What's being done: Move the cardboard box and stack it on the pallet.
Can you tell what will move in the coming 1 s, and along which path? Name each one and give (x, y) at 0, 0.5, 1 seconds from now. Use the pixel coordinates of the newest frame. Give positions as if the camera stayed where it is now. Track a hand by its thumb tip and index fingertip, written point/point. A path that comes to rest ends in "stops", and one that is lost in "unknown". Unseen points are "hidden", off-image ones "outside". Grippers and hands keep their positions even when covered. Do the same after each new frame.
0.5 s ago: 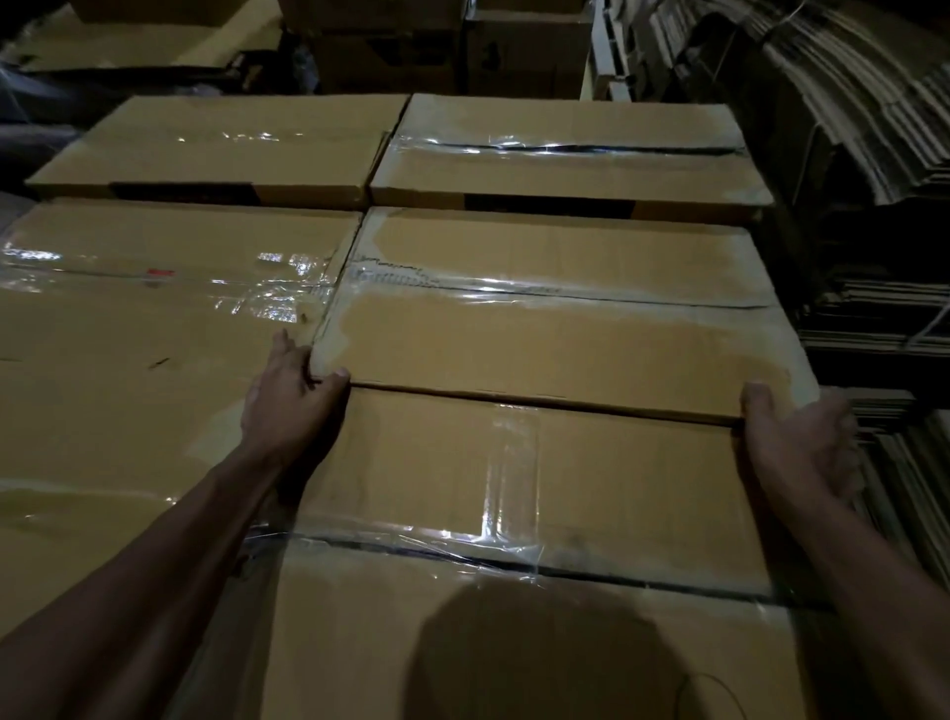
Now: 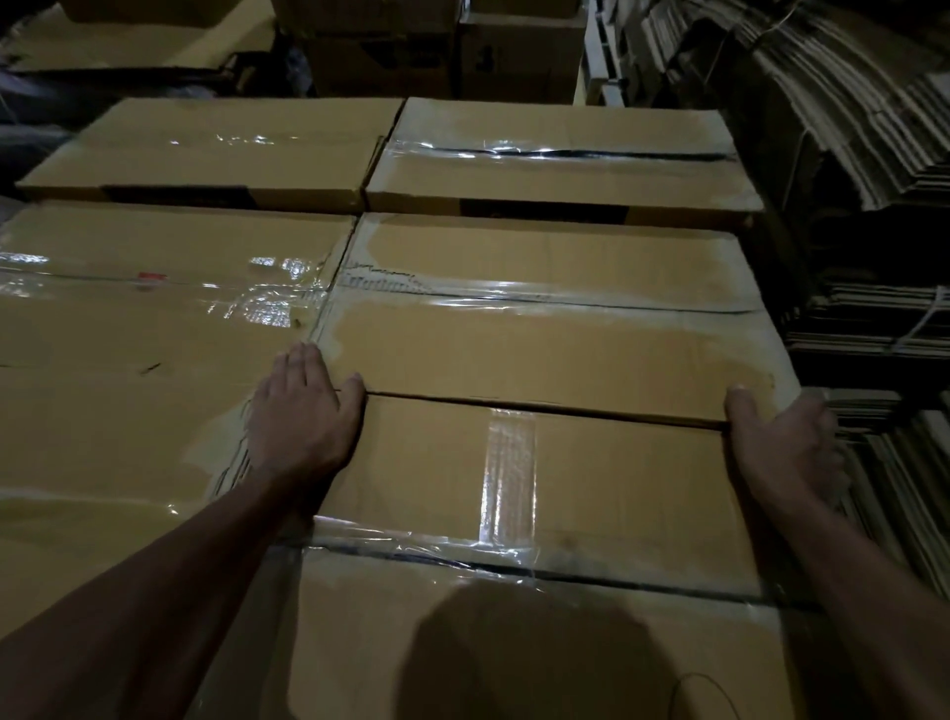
taped brown cardboard box: (552, 306) (555, 324) (534, 362)
left hand: (352, 375)/(306, 346) (352, 378)/(307, 356) outside
right hand: (741, 387)/(804, 404) (738, 416)/(811, 402) outside

